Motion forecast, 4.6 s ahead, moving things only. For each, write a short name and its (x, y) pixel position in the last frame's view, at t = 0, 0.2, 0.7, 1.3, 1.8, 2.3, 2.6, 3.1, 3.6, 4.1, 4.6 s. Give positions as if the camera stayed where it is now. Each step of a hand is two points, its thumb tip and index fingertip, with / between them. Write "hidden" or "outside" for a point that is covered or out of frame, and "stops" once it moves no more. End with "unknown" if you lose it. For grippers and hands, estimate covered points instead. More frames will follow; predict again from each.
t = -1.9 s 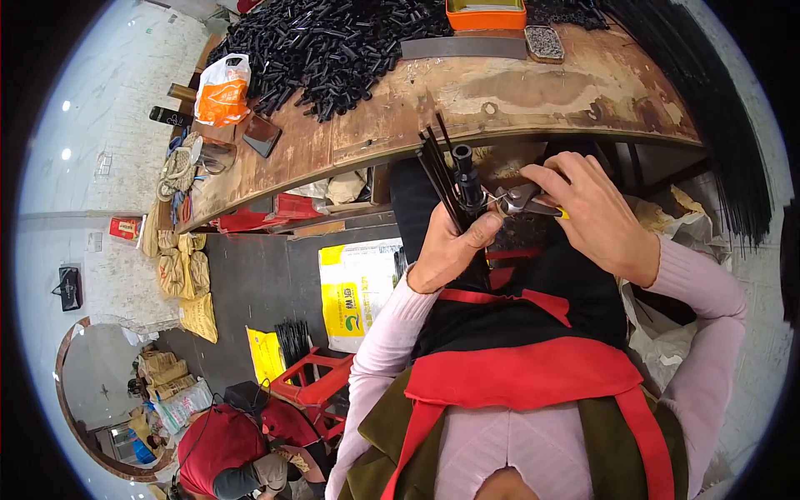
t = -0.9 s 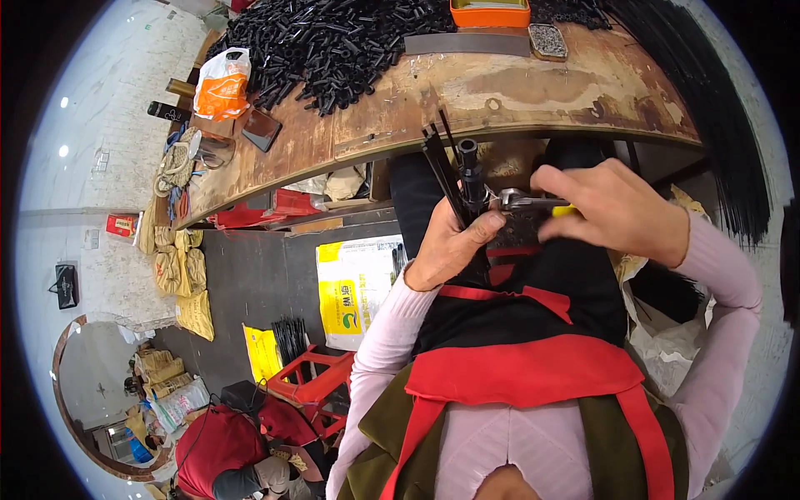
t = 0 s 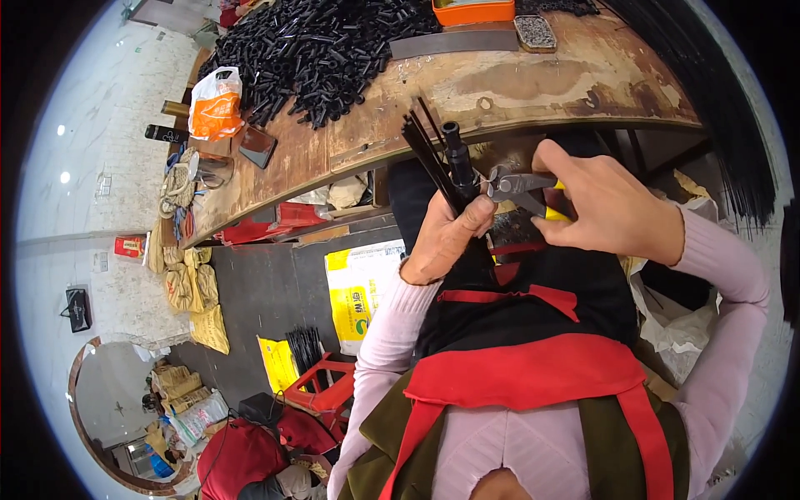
yellow-handled end-cutting pliers: (538, 195) (525, 162) (445, 180) (439, 183) (493, 227) (516, 231) (516, 198) (520, 214) (527, 209) (526, 221) (537, 238)
black umbrella rib assembly with runner: (458, 185) (442, 178) (374, 204) (370, 203) (414, 215) (426, 213) (428, 206) (435, 212) (441, 210) (445, 212) (454, 223)
left hand: (490, 203)/(485, 191) (472, 191)/(469, 182) (371, 213)/(411, 206) (367, 215)/(408, 209) (447, 226)/(441, 219) (454, 223)/(457, 179) (464, 208)/(471, 180) (465, 218)/(477, 186) (480, 221)/(484, 190) (483, 221)/(477, 199) (494, 244)/(488, 220)
right hand: (553, 228)/(551, 185) (544, 186)/(516, 125) (475, 199)/(432, 149) (469, 203)/(428, 152) (508, 277)/(487, 247) (543, 280)/(513, 248) (541, 219)/(525, 179) (554, 224)/(537, 183) (545, 230)/(535, 204) (536, 237)/(539, 237) (540, 253)/(556, 263)

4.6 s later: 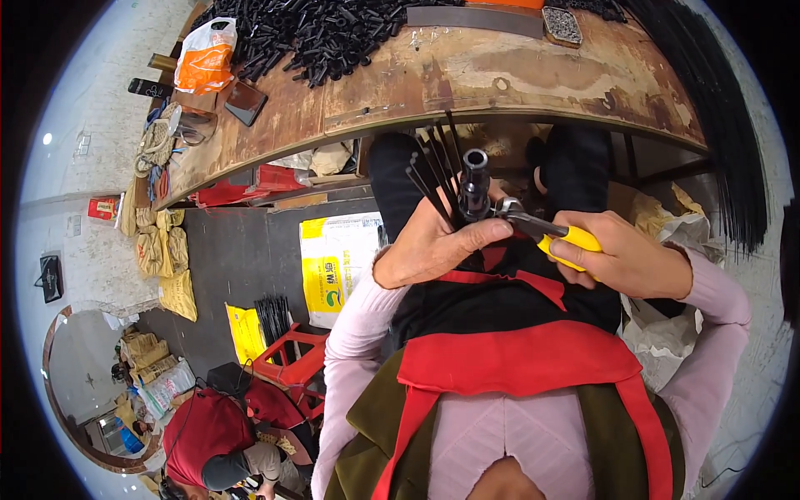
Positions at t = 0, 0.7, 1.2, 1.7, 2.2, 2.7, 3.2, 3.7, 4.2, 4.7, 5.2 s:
yellow-handled end-cutting pliers: (548, 232) (552, 38) (589, 8) (565, 43) (574, 177) (558, 189) (542, 195) (552, 202) (548, 221) (538, 229) (536, 166)
black umbrella rib assembly with runner: (465, 206) (466, 151) (465, 169) (454, 172) (464, 193) (466, 197) (464, 196) (440, 188) (465, 195) (457, 195) (454, 163)
left hand: (507, 234)/(500, 208) (487, 152)/(497, 143) (490, 166)/(499, 155) (475, 162)/(485, 152) (459, 176)/(507, 160) (462, 182)/(509, 166) (466, 181)/(504, 159) (424, 162)/(490, 152) (454, 172)/(501, 183) (445, 176)/(510, 164) (441, 136)/(489, 154)
right hand: (551, 249)/(562, 260) (578, 39)/(574, 37) (572, 14)/(565, 18) (540, 68)/(530, 72) (515, 195)/(515, 181) (516, 195)/(513, 183) (513, 192)/(508, 177) (559, 221)/(561, 220) (554, 231)/(529, 195) (544, 248)/(527, 268) (544, 189)/(530, 159)

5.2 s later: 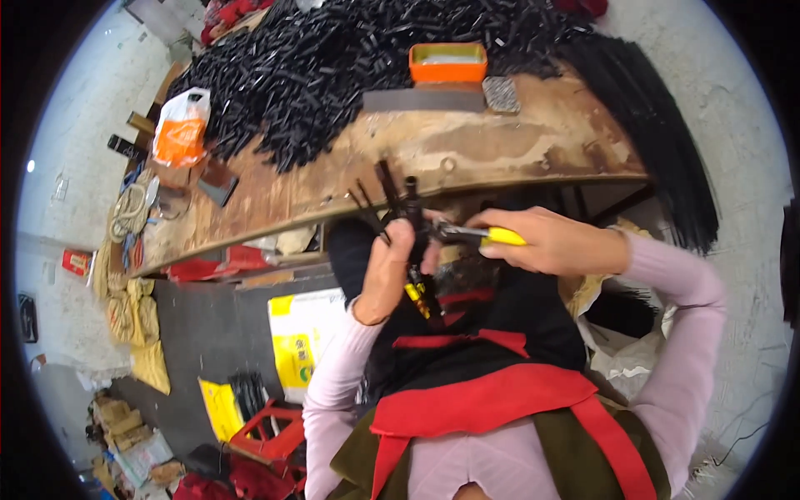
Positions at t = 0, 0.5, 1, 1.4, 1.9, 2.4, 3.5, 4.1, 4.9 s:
yellow-handled end-cutting pliers: (485, 234) (530, 153) stops
black umbrella rib assembly with runner: (412, 240) (358, 241) (554, 252) (461, 282) (466, 295) (463, 299) (462, 249) (478, 264) (477, 285)
small black plastic umbrella notch cap: hidden hidden hidden hidden hidden hidden hidden (500, 192) (512, 228)
left hand: (399, 217)/(443, 227) (220, 256)/(244, 234) (441, 249)/(471, 261) (448, 258)/(455, 242) (462, 278)/(446, 273) (451, 280)/(457, 271) (463, 240)/(453, 236) (500, 242)/(509, 212) (497, 254)/(502, 237)
right hand: (494, 252)/(480, 226) (483, 340)/(450, 304) (624, 255)/(646, 244) (460, 268)/(468, 253) (464, 286)/(479, 263) (472, 295)/(483, 263) (516, 77)/(518, 67) (514, 199)/(499, 185) (525, 227)/(522, 219)

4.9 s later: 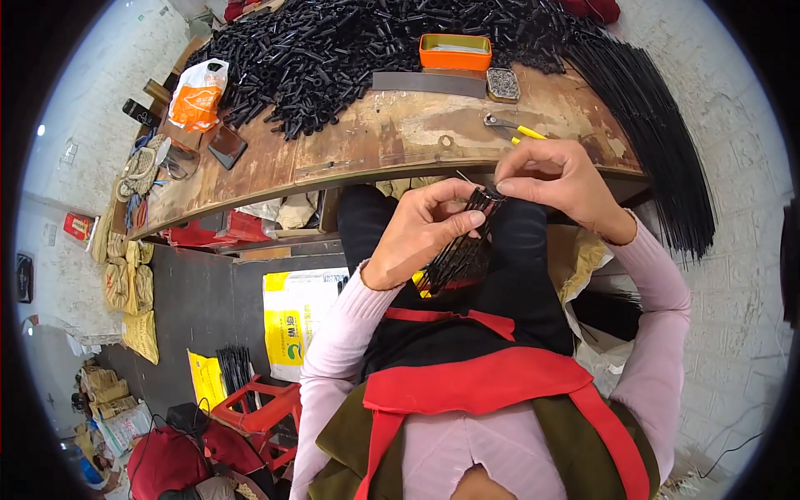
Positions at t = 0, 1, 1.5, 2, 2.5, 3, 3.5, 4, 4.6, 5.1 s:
yellow-handled end-cutting pliers: (518, 130) (518, 130) (518, 130) (518, 130) (518, 130) (518, 130) (517, 134) (498, 189) (477, 214) (487, 275)
black umbrella rib assembly with runner: (460, 247) (483, 243) (486, 244) (440, 215) (409, 225) (411, 239) (407, 209) (418, 239) (423, 279) (427, 284)
small black plastic umbrella notch cap: (495, 192) (518, 201) (526, 202) (414, 151) (374, 160) (379, 161) (385, 153) (401, 185) (418, 225) (423, 261)
left hand: (480, 218)/(487, 204) (498, 205)/(505, 202) (505, 213)/(510, 207) (429, 177)/(410, 148) (393, 170)/(372, 148) (388, 168)/(395, 145) (398, 161)/(405, 159) (433, 199)/(432, 182) (445, 236)/(447, 197) (449, 277)/(459, 233)
right hand: (507, 192)/(505, 185) (524, 220)/(526, 192) (524, 216)/(527, 186) (454, 210)/(450, 203) (409, 220)/(408, 214) (417, 231)/(416, 229) (524, 148)/(532, 126) (499, 202)/(484, 185) (493, 216)/(469, 175) (495, 307)/(490, 262)

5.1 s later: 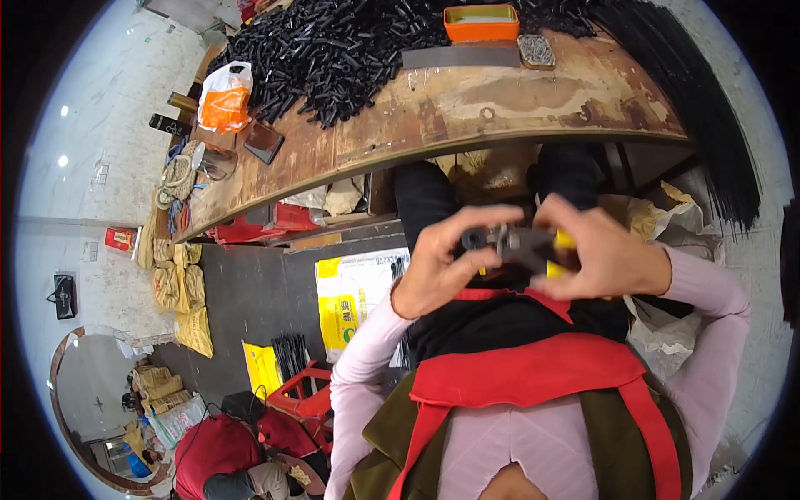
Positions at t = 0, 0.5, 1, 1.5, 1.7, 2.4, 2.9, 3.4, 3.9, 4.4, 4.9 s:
yellow-handled end-cutting pliers: (540, 251) (528, 214) (523, 175) (531, 183) (530, 200) (524, 196) (523, 54) (560, 17) (598, 136) (593, 127) (567, 126)
black umbrella rib assembly with runner: (480, 262) (471, 240) (470, 232) (476, 220) (477, 228) (477, 219) (472, 198) (480, 211) (506, 217) (508, 221) (500, 216)
small black plastic umbrella notch cap: (474, 239) (460, 203) (457, 184) (459, 178) (461, 188) (456, 186) (456, 167) (481, 180) (513, 169) (516, 164) (505, 156)
left hand: (502, 254)/(509, 208) (487, 221)/(499, 191) (483, 199)/(492, 168) (482, 194)/(491, 165) (482, 198)/(487, 179) (471, 184)/(479, 170) (471, 164)/(479, 155) (482, 179)/(497, 153) (510, 172)/(530, 143) (509, 162)/(538, 149) (499, 153)/(522, 137)
right hand: (550, 284)/(543, 237) (557, 255)/(545, 217) (557, 217)/(552, 166) (559, 211)/(551, 168) (544, 222)/(544, 200) (538, 207)/(542, 195) (546, 60)/(541, 50) (544, 37)/(543, 40) (552, 171)/(552, 153) (549, 166)/(544, 152) (534, 158)/(530, 157)

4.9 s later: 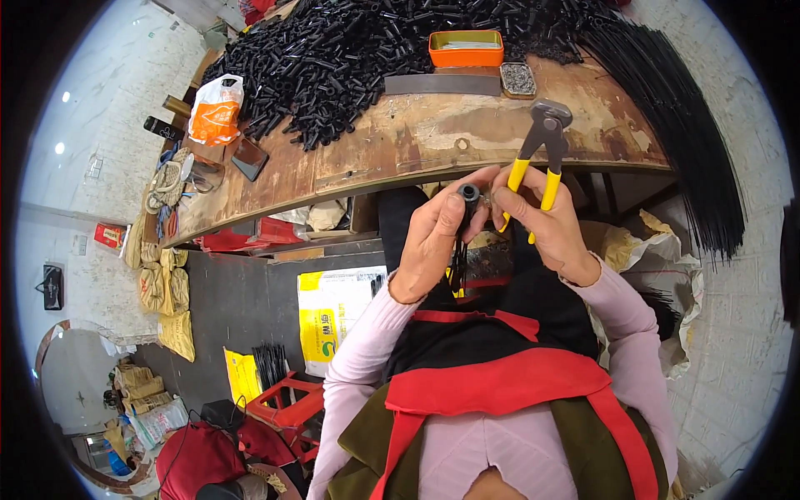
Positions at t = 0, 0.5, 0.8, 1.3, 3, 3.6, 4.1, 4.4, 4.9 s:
yellow-handled end-cutting pliers: (538, 160) (524, 161) (527, 166) (513, 203) (582, 128) (595, 135) stops
black umbrella rib assembly with runner: (460, 252) (456, 256) (455, 253) (430, 237) (219, 244) (370, 332) (365, 343) hidden hidden
small black plastic umbrella notch cap: (469, 194) (465, 197) (465, 196) (426, 165) (100, 111) hidden hidden hidden hidden
left hand: (458, 194)/(489, 173) (448, 196)/(488, 172) (451, 196)/(483, 168) (411, 164)/(456, 152) (90, 130)/(119, 101) (359, 282)/(351, 273) (352, 275)/(350, 268) (370, 264)/(370, 255) (413, 210)/(426, 202)
right hand: (497, 196)/(494, 194) (488, 199)/(481, 201) (483, 203)/(484, 199) (515, 215)/(516, 215) (582, 140)/(593, 132) (666, 112)/(669, 101) (674, 108)/(682, 104) (705, 72)/(707, 80) outside

